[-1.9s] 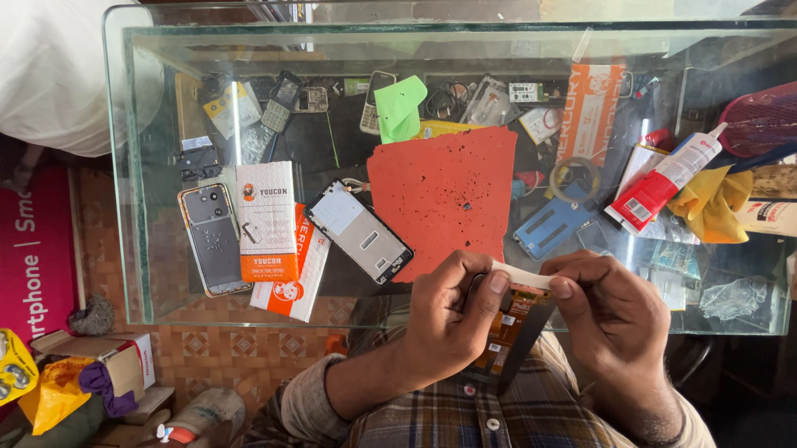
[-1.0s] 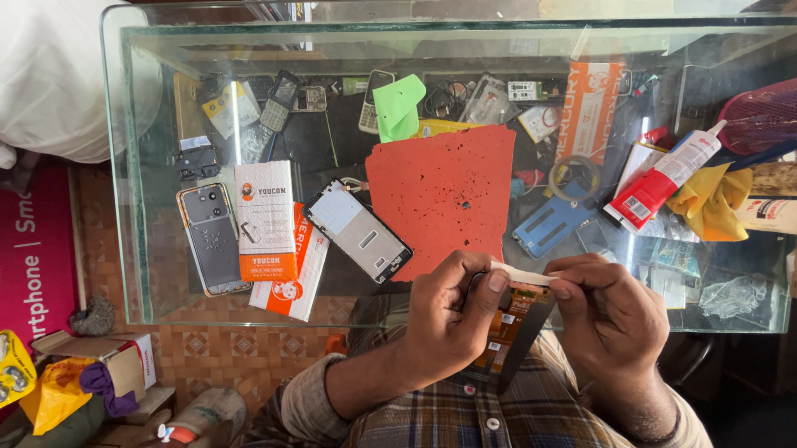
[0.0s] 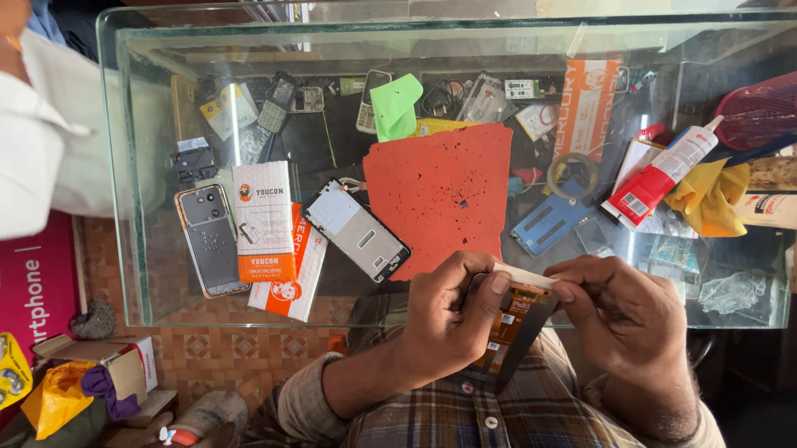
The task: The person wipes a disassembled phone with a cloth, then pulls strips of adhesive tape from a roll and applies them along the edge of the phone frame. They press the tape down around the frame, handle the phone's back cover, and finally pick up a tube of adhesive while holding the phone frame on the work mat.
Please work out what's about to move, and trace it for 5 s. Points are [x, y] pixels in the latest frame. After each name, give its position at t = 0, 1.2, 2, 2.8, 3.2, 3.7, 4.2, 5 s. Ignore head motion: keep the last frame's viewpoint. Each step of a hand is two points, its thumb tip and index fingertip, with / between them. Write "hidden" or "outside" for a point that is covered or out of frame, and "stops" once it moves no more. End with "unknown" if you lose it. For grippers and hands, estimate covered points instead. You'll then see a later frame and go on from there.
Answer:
left hand: [503, 282]/[502, 282] [507, 296]/[509, 290] [507, 302]/[511, 289] [525, 314]/[522, 290] [521, 312]/[512, 289] [519, 309]/[509, 279] [520, 310]/[511, 281] [514, 304]/[510, 292]
right hand: [562, 282]/[560, 278] [562, 301]/[557, 291] [559, 314]/[563, 301] [567, 307]/[572, 293] [562, 309]/[564, 295] [560, 303]/[567, 293] [559, 307]/[565, 294] [561, 307]/[561, 292]

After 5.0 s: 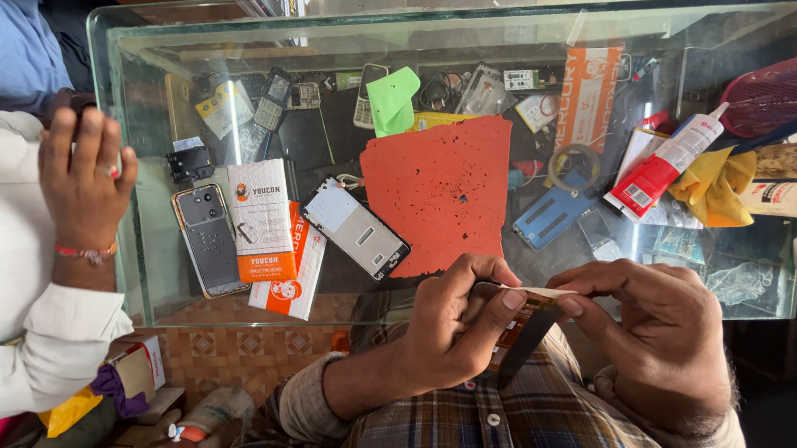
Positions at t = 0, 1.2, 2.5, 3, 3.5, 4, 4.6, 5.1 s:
phone display panel with orange flex cable: [519, 333] [515, 332] [512, 331] [511, 332] [511, 332] [504, 335] stops
left hand: [515, 299]/[511, 286] [504, 294]/[506, 287] [500, 294]/[502, 282] [502, 293]/[504, 283] [500, 291]/[505, 284] [479, 288]/[498, 277] [487, 290]/[491, 283] [486, 287]/[493, 278]
right hand: [564, 300]/[563, 286] [557, 303]/[559, 286] [569, 310]/[556, 278] [558, 296]/[556, 290] [554, 299]/[554, 293] [550, 302]/[550, 294] [571, 308]/[551, 286] [537, 303]/[534, 286]

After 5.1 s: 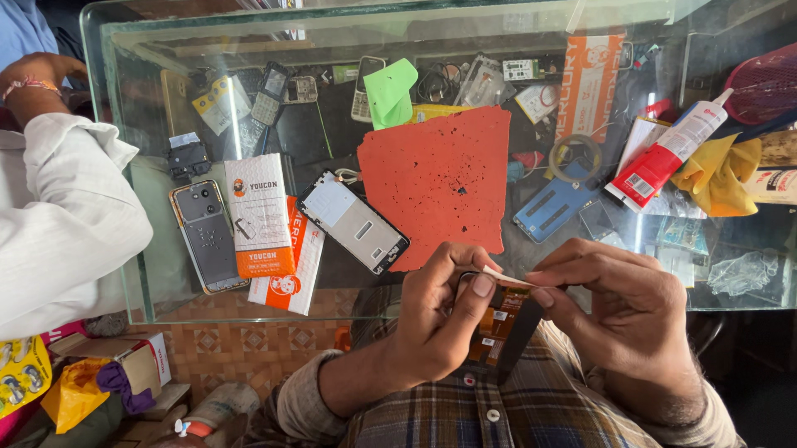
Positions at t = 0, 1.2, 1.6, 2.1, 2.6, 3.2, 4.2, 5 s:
phone display panel with orange flex cable: [502, 324] [503, 330] [504, 334] [508, 339] [514, 323] [515, 325] [517, 309] [564, 232]
left hand: [486, 281]/[492, 271] [486, 297]/[492, 287] [504, 311]/[506, 286] [501, 309]/[503, 300] [496, 330]/[507, 306] [486, 328]/[521, 303] [497, 321]/[502, 303] outside/[494, 421]
right hand: [538, 296]/[534, 279] [537, 303]/[532, 292] [526, 305]/[539, 314] [538, 330]/[531, 311] [527, 334]/[555, 319] [525, 335]/[537, 324] [517, 316]/[529, 299] [641, 208]/[647, 191]

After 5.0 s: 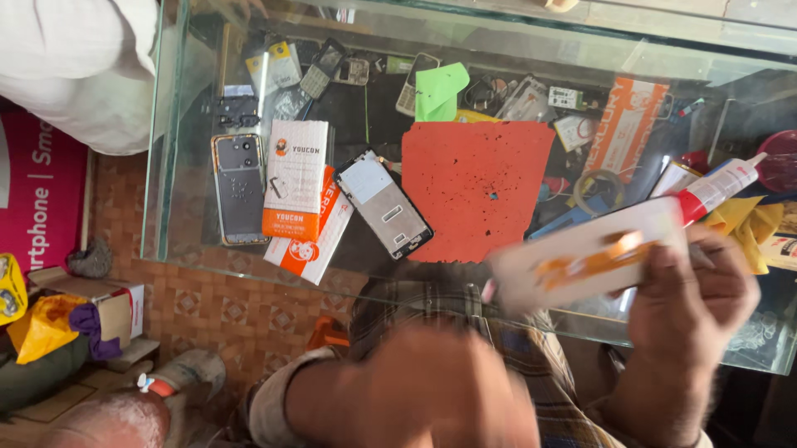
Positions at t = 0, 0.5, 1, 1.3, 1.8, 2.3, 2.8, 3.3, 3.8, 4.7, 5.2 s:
phone display panel with orange flex cable: [588, 258] [721, 215] [637, 193] [557, 183] [514, 179] stops
disassembled phone frame: [384, 204] [384, 204] [384, 204] [384, 204] [384, 204] [391, 207] [406, 275] [463, 295] [469, 300] stops
right hand: [661, 251]/[669, 238] [693, 276]/[739, 244] [618, 241]/[661, 213] [556, 232]/[594, 197] [453, 191]/[460, 169] [424, 169]/[431, 164] [509, 249]/[501, 235] [513, 270]/[520, 254] [523, 266]/[535, 255] [483, 278]/[494, 269] [481, 280]/[489, 274]

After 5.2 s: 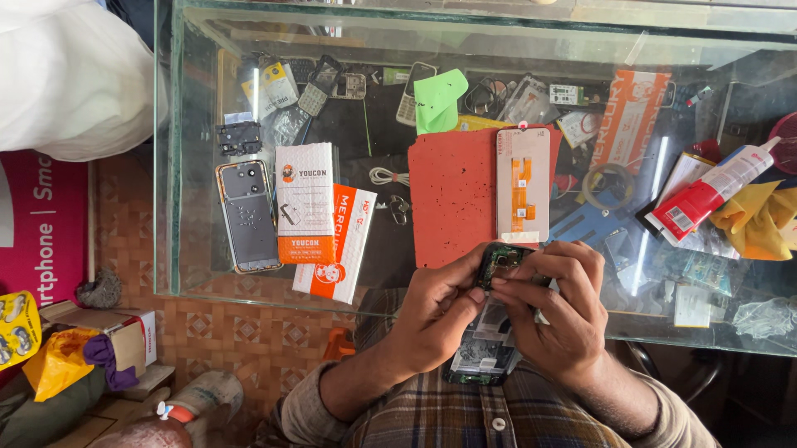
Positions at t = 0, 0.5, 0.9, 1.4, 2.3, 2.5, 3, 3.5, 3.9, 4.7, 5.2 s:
phone display panel with orange flex cable: [522, 185] [522, 185] [522, 185] [522, 185] [522, 185] [522, 185] [527, 183] [599, 180] [674, 198] [667, 188] [657, 187]
disassembled phone frame: [491, 314] [494, 319] [496, 324] [502, 330] [490, 312] [399, 259] [370, 230] [460, 212] [463, 209] [458, 211] [463, 207]
left hand: [478, 292]/[506, 250] [488, 296]/[507, 283] [486, 307]/[507, 292] [489, 319]/[507, 304] [455, 291]/[475, 280] [368, 234]/[375, 235] [340, 208]/[342, 193] [444, 195]/[438, 164] [448, 193]/[436, 156] [455, 192]/[431, 154] [494, 221]/[442, 158]
right hand: [495, 286]/[503, 280] [492, 298]/[499, 297] [493, 306]/[501, 305] [502, 321]/[500, 317] [582, 289]/[589, 273] [556, 226]/[590, 199] [502, 229]/[569, 174] [568, 228]/[626, 192] [618, 232]/[691, 211] [619, 231]/[689, 200] [624, 230]/[677, 205]

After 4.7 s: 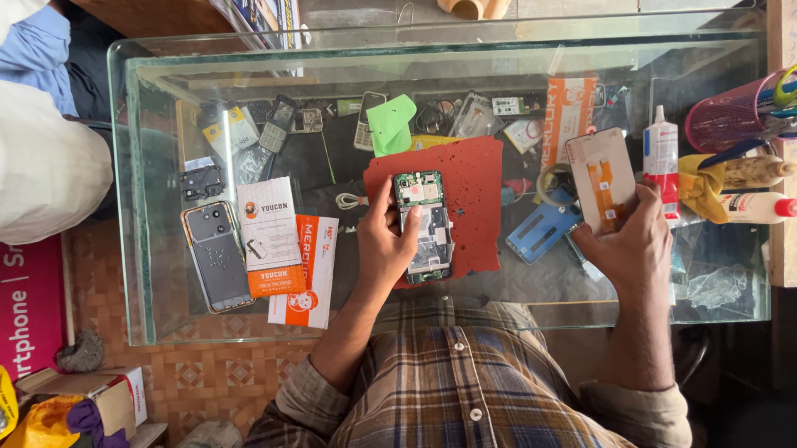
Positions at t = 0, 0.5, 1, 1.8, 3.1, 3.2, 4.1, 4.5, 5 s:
disassembled phone frame: [423, 227] [428, 222] [402, 208] [391, 225] [417, 254] [416, 254] [416, 245] stops
red and white adhesive tube: [660, 168] [660, 168] [660, 168] [660, 168] [670, 169] [691, 158] [505, 271] [477, 296] [472, 296]
red work mat: [438, 210] [438, 210] [438, 210] [436, 208] [449, 228] stops
small white tube cap: [660, 115] [660, 115] [660, 115] [660, 115] [668, 118] [693, 111] [415, 272] [392, 258] [361, 239]
left hand: [419, 209]/[393, 175] [460, 232]/[402, 178] [407, 223]/[388, 196] [385, 216]/[373, 201] [417, 213]/[411, 201] [418, 212]/[411, 202] [441, 278]/[432, 239] [422, 302]/[418, 288] [400, 266]/[400, 289]
right hand: [579, 227]/[636, 190] [584, 225]/[627, 195] [579, 222]/[621, 193] [469, 242]/[495, 227] [663, 180]/[695, 171] [676, 182]/[708, 174] [544, 275]/[528, 255] [512, 304]/[492, 276] [502, 317]/[496, 286]

